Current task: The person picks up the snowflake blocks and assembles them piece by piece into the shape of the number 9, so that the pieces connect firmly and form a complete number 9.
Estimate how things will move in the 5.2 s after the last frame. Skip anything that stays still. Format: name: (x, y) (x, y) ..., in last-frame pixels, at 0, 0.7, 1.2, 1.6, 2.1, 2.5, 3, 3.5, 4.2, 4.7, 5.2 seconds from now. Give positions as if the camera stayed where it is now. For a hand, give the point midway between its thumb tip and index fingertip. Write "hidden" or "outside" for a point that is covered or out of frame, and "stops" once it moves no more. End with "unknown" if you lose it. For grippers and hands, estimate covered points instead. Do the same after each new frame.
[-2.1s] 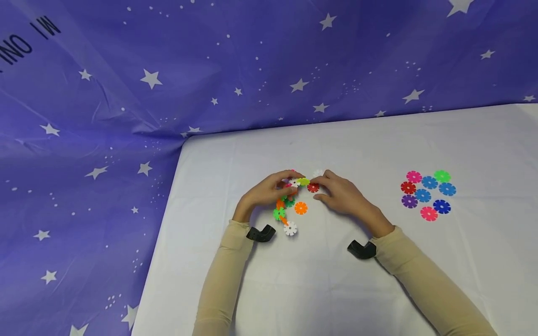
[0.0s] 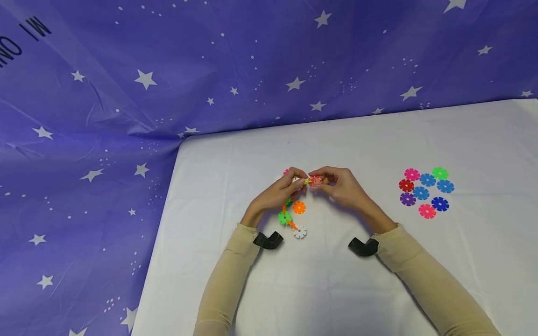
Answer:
chain of linked snowflake blocks: (287, 205) (283, 206) (283, 208) (282, 210) (281, 208) (281, 208) (281, 207) (283, 207) (283, 208) (281, 207) (256, 200)
red snowflake block: (315, 180) (304, 180) (305, 185) (306, 186) (304, 183) (303, 179) (304, 179) (304, 177) (305, 180) (302, 178) (275, 171)
white snowflake block: (316, 174) (316, 174) (316, 174) (322, 183) (317, 183) (317, 181) (316, 182) (316, 181) (316, 184) (313, 182) (285, 174)
left hand: (304, 181) (300, 175) (304, 186) (305, 186) (304, 184) (304, 181) (304, 181) (306, 180) (306, 182) (303, 181) (278, 174)
right hand: (310, 182) (319, 178) (318, 180) (321, 184) (317, 183) (316, 182) (314, 183) (312, 183) (312, 188) (309, 185) (301, 203)

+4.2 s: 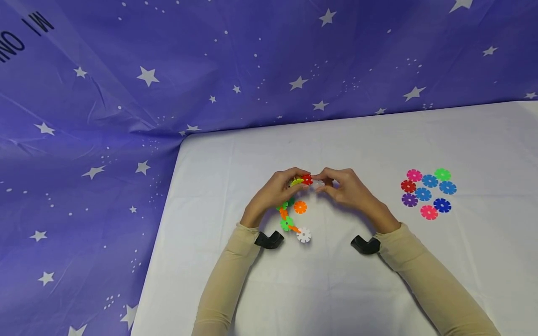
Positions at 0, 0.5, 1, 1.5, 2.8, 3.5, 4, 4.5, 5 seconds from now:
chain of linked snowflake blocks: (284, 207) (282, 206) (257, 199) (261, 210) (258, 213) stops
red snowflake block: (307, 179) (304, 178) (277, 170) (275, 180) (272, 183) hidden hidden hidden (267, 182)
white snowflake block: (318, 184) (315, 182) (287, 174) (282, 182) (281, 183) (281, 184) (282, 185) (281, 185) (277, 181)
orange snowflake block: (301, 207) (301, 207) (301, 207) (300, 206) (301, 180) (295, 184) (293, 185) (291, 184) (287, 181)
left hand: (308, 182) (305, 180) (279, 174) (282, 182) (280, 184) (280, 185) (280, 186) (282, 185) (277, 184)
right hand: (314, 188) (311, 185) (303, 202) (299, 209) (301, 181) (292, 184) (290, 185) (290, 184) (294, 187)

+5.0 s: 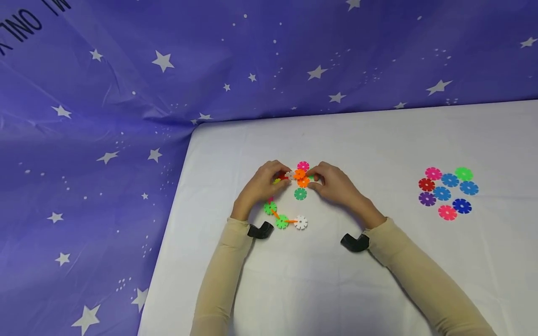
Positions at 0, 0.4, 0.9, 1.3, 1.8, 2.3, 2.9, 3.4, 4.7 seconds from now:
orange snowflake block: (303, 183) (303, 185) (310, 180) (313, 178) (310, 179) stops
left hand: (290, 177) (292, 178) (294, 179) (294, 178) (296, 179) (298, 180) stops

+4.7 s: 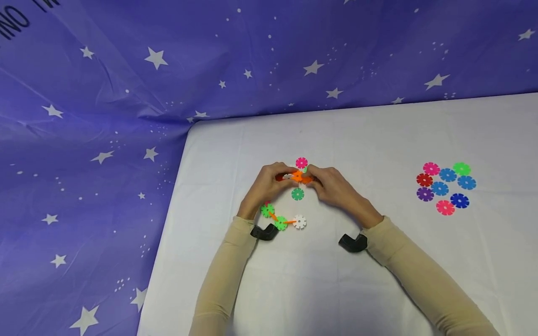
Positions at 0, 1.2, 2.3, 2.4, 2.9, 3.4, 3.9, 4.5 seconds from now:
white snowflake block: (288, 176) (289, 176) (274, 178) (274, 178) hidden hidden hidden hidden
orange snowflake block: (297, 176) (299, 176) (283, 174) stops
orange snowflake block: (307, 179) (309, 176) (292, 175) stops
teal green snowflake block: (297, 193) (297, 193) (298, 194) (299, 194) (308, 175) (303, 180) stops
left hand: (297, 178) (298, 177) (283, 176) (283, 177) (290, 175) (292, 178) stops
right hand: (305, 183) (306, 180) (297, 196) (297, 197) (306, 177) (302, 179) (300, 180) (313, 169)

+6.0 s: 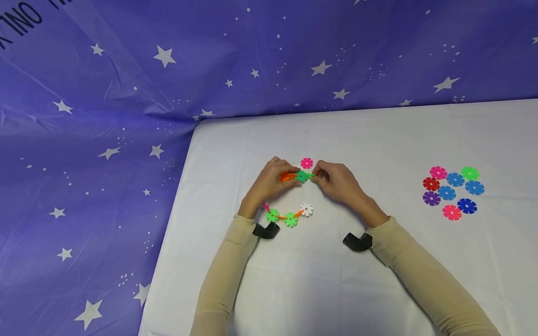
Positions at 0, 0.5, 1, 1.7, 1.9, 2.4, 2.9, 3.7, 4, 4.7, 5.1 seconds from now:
chain of linked snowflake blocks: (268, 209) (268, 210) (268, 209) (268, 210) (263, 209) (265, 211) (265, 211) (266, 213) (263, 209) (258, 204) (258, 204)
teal green snowflake block: (302, 176) (300, 174) (301, 174) (298, 174) (291, 172) stops
light green snowflake block: (311, 176) (309, 177) (310, 178) (305, 179) (299, 178) stops
pink snowflake block: (307, 163) (307, 163) (307, 163) (307, 163) (307, 163) (313, 168) (309, 180) (307, 182) (307, 178) (305, 183) (306, 183)
left hand: (299, 178) (297, 175) (299, 175) (297, 175) (290, 173) (297, 178) (298, 177) (299, 179) (292, 175) (280, 174) (281, 175)
right hand: (312, 178) (312, 181) (311, 181) (307, 179) (310, 166) (311, 169) (307, 182) (304, 183) (306, 178) (297, 169) (304, 169)

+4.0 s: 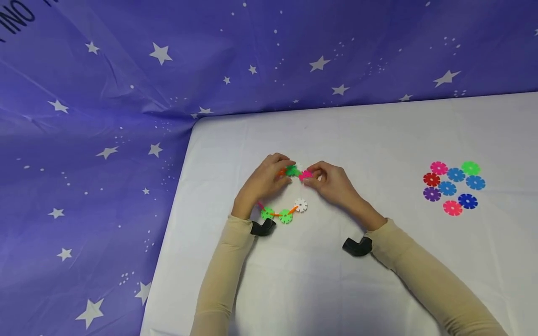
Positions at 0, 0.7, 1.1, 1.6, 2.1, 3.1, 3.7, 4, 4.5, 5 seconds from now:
chain of linked snowflake blocks: (262, 207) (257, 202) (258, 201) (271, 208) (271, 208) (274, 210) (274, 211) stops
red snowflake block: hidden (262, 187) (263, 187) (272, 192) (270, 193) hidden hidden hidden hidden hidden
white snowflake block: hidden (306, 168) (307, 167) (325, 176) stops
left hand: (291, 172) (280, 172) (280, 173) (284, 176) (304, 172) (309, 172) stops
right hand: (306, 176) (297, 166) (303, 166) (326, 173) (324, 178) (320, 178) stops

